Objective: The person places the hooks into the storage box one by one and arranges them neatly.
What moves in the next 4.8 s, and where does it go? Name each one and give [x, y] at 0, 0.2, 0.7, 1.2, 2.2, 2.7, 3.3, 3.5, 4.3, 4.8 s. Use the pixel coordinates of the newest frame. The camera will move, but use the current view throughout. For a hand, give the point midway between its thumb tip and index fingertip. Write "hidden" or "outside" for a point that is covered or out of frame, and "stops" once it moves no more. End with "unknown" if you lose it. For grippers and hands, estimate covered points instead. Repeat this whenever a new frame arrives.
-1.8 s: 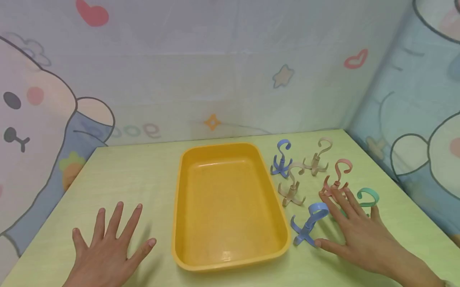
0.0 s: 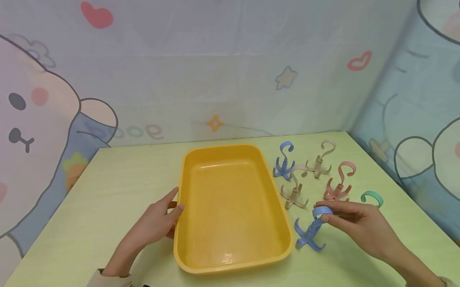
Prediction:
blue plastic four-prong hook: [313, 230] [315, 228] [319, 216] [314, 205] [272, 184] [251, 178] [232, 175] [226, 174] [216, 169] [212, 168]
right hand: [315, 207] [318, 202] [321, 189] [318, 174] [275, 152] [249, 148] [229, 147] [223, 147] [212, 143] [207, 142]

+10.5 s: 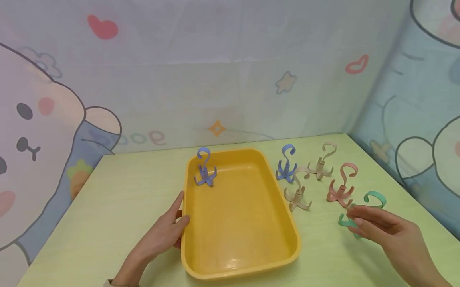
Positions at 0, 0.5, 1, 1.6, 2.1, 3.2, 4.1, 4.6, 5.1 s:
green plastic four-prong hook: [354, 222] [354, 222] [354, 222] [354, 222] [360, 217] [346, 214] [329, 208] [320, 202] [304, 196]
right hand: [345, 210] [359, 218] [371, 208] [362, 198] [352, 195] [341, 193] [324, 184] [315, 178] [301, 169]

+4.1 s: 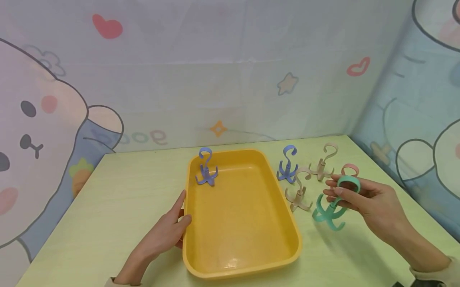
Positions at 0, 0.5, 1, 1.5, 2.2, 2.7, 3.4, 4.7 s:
green plastic four-prong hook: [332, 207] [324, 201] [309, 194] [291, 186] [273, 181] [264, 178] [249, 173] [236, 170]
right hand: [325, 185] [316, 179] [302, 169] [285, 164] [266, 160] [256, 156] [242, 150] [228, 149]

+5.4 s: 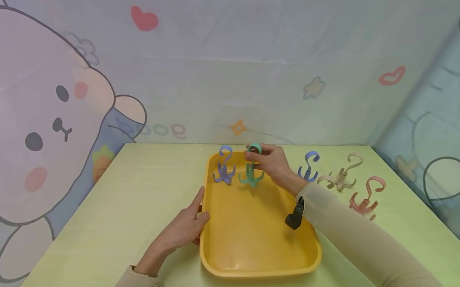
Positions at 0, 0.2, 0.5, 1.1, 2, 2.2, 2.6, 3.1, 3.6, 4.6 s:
right hand: [244, 151] [243, 151] [242, 152] [240, 152] [240, 154] [239, 154] [245, 144] [252, 144] [265, 151] [283, 163]

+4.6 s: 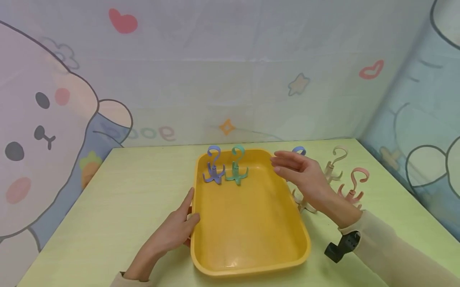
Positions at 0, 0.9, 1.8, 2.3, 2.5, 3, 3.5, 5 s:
right hand: [270, 160] [281, 173] [291, 183] [296, 184] [298, 184] [304, 186] [310, 186] [304, 178]

